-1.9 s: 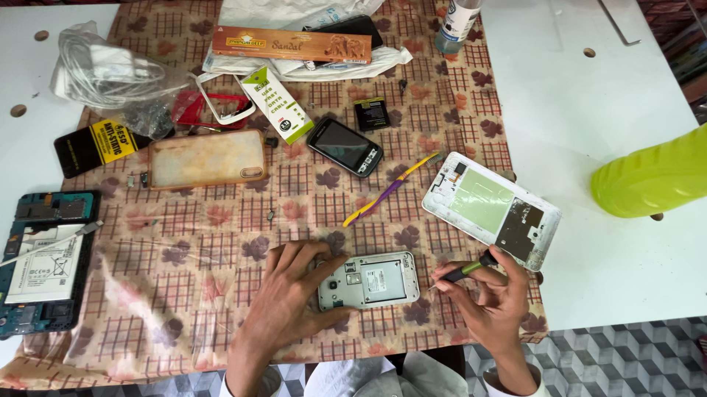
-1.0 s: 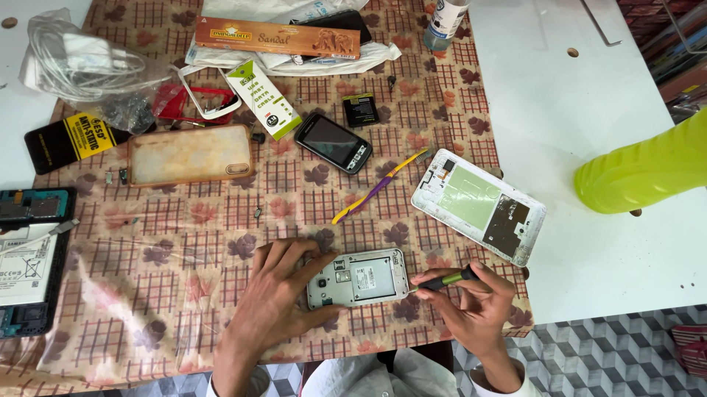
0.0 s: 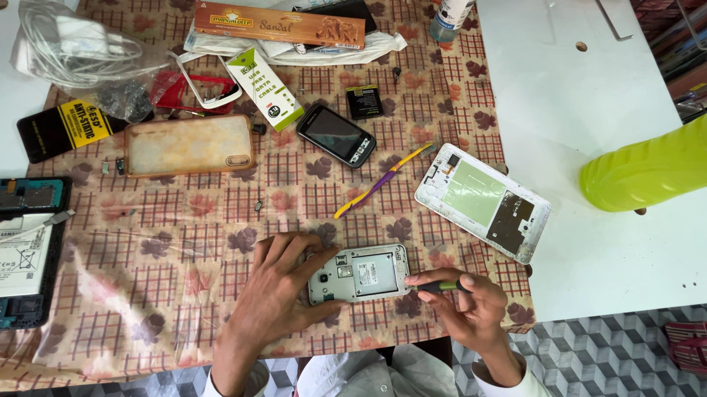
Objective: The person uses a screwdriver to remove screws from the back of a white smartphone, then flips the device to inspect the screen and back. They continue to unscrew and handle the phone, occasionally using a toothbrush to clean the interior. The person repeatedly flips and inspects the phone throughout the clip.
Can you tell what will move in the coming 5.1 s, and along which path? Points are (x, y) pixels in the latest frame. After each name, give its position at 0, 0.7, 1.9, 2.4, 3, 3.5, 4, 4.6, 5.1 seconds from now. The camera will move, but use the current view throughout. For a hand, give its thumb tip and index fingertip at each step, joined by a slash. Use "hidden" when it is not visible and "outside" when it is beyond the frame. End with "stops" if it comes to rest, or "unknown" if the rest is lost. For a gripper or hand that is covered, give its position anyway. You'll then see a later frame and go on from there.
black and green screwdriver: (443, 286) (428, 290) (441, 268) (440, 269) (443, 270) (443, 266) (442, 264) (446, 263) (461, 265)
white smartphone with open back: (359, 273) (358, 273) (370, 264) stops
left hand: (341, 314)/(333, 252) (339, 314)/(333, 250) (351, 300)/(343, 242) stops
right hand: (428, 295)/(455, 269) (428, 294)/(438, 284) (425, 288)/(458, 254) (420, 300)/(455, 254) (431, 280)/(457, 255) (439, 284)/(459, 253) (424, 290)/(460, 251) (439, 280)/(463, 244) (451, 278)/(488, 250)

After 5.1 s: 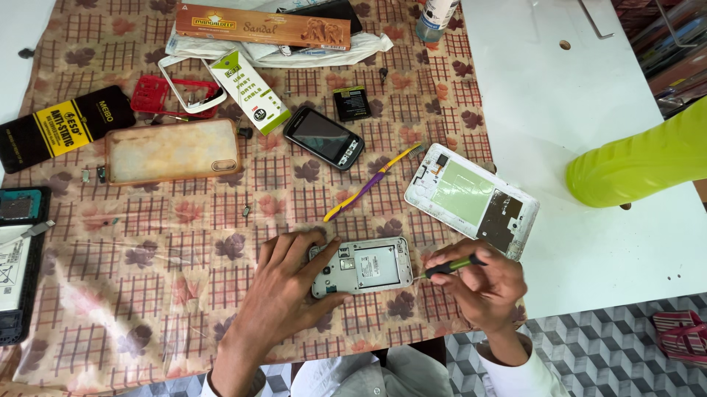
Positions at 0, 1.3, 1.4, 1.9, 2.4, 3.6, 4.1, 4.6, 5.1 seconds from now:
black and green screwdriver: (452, 266) (439, 270) (437, 267) (437, 269) (444, 271) (427, 223) (416, 223) stops
right hand: (442, 278)/(478, 249) (434, 285)/(458, 258) (422, 298)/(457, 260) (418, 290)/(455, 257) (429, 282)/(463, 260) (420, 237)/(440, 204) (404, 246)/(426, 208) (421, 239)/(431, 205) (419, 238)/(430, 204)

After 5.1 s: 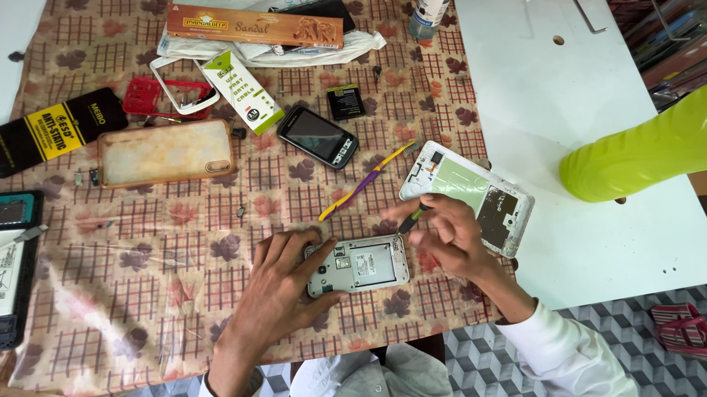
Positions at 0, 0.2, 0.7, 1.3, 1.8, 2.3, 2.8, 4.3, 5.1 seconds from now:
black and green screwdriver: (413, 217) (409, 220) (409, 223) (409, 218) (412, 213) (409, 223) (412, 220) (425, 214) (401, 240)
right hand: (413, 236)/(423, 202) (400, 233)/(408, 199) (405, 240)/(413, 208) (393, 251)/(413, 199) (402, 229)/(419, 195) (395, 236)/(402, 204) (404, 240)/(414, 203) (416, 228)/(439, 192) (394, 253)/(413, 223)

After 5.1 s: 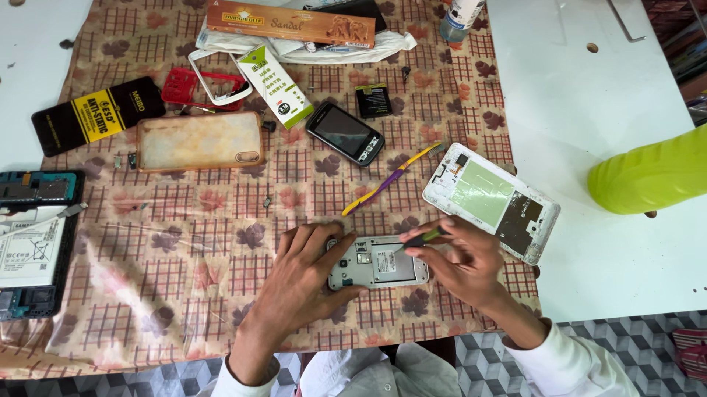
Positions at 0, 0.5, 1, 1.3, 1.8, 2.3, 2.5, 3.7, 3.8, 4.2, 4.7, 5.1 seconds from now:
black and green screwdriver: (425, 237) (436, 211) (420, 236) (408, 238) (418, 222) (458, 207) (468, 209) (454, 210) (453, 210) (450, 212) (444, 211) (459, 206)
right hand: (417, 250)/(439, 221) (438, 233)/(429, 220) (422, 243)/(424, 238) (422, 243)/(419, 234) (431, 234)/(433, 232) (457, 209)/(447, 196) (468, 209)/(469, 182) (458, 213)/(479, 188) (457, 213)/(477, 189) (449, 220)/(469, 193) (432, 232)/(456, 192) (446, 219)/(483, 186)

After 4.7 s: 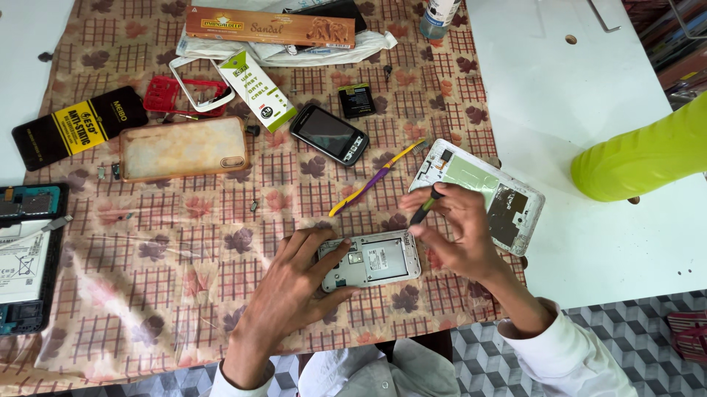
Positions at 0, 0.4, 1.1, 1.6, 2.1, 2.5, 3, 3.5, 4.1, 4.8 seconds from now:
black and green screwdriver: (425, 206) (440, 201) (401, 231) (381, 231) (389, 209) (394, 209) (409, 196) (455, 229) (452, 255) (452, 263)
right hand: (416, 228)/(436, 187) (429, 214)/(461, 180) (407, 233)/(406, 225) (408, 234)/(406, 221) (403, 218)/(407, 204) (410, 208)/(399, 202) (407, 208)/(404, 199) (452, 240)/(473, 196) (447, 261)/(465, 229) (446, 270)/(472, 247)

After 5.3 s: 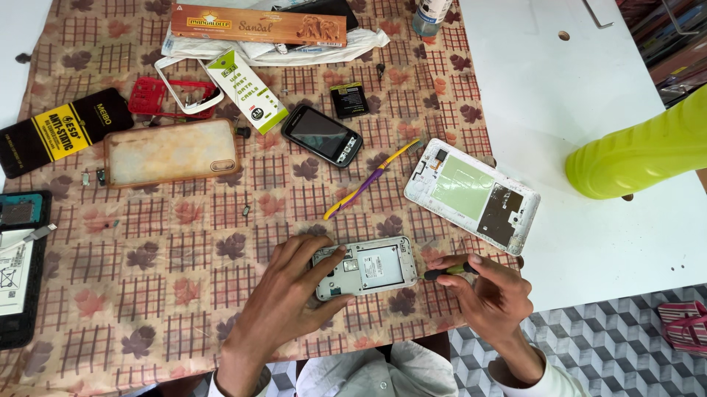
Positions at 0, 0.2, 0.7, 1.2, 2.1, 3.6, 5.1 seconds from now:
black and green screwdriver: (451, 270) (449, 271) (445, 278) (444, 276) (446, 276) (467, 255) (450, 204)
left hand: (348, 304)/(338, 256) (348, 304)/(338, 256) (348, 304)/(338, 256) (347, 304)/(338, 255) (349, 304)/(339, 254) (349, 303)/(338, 254) (400, 228)/(399, 224)
right hand: (446, 276)/(471, 256) (446, 277)/(470, 257) (440, 284)/(463, 266) (436, 288)/(458, 267) (431, 292)/(463, 270) (447, 263)/(496, 239) (432, 217)/(474, 183)

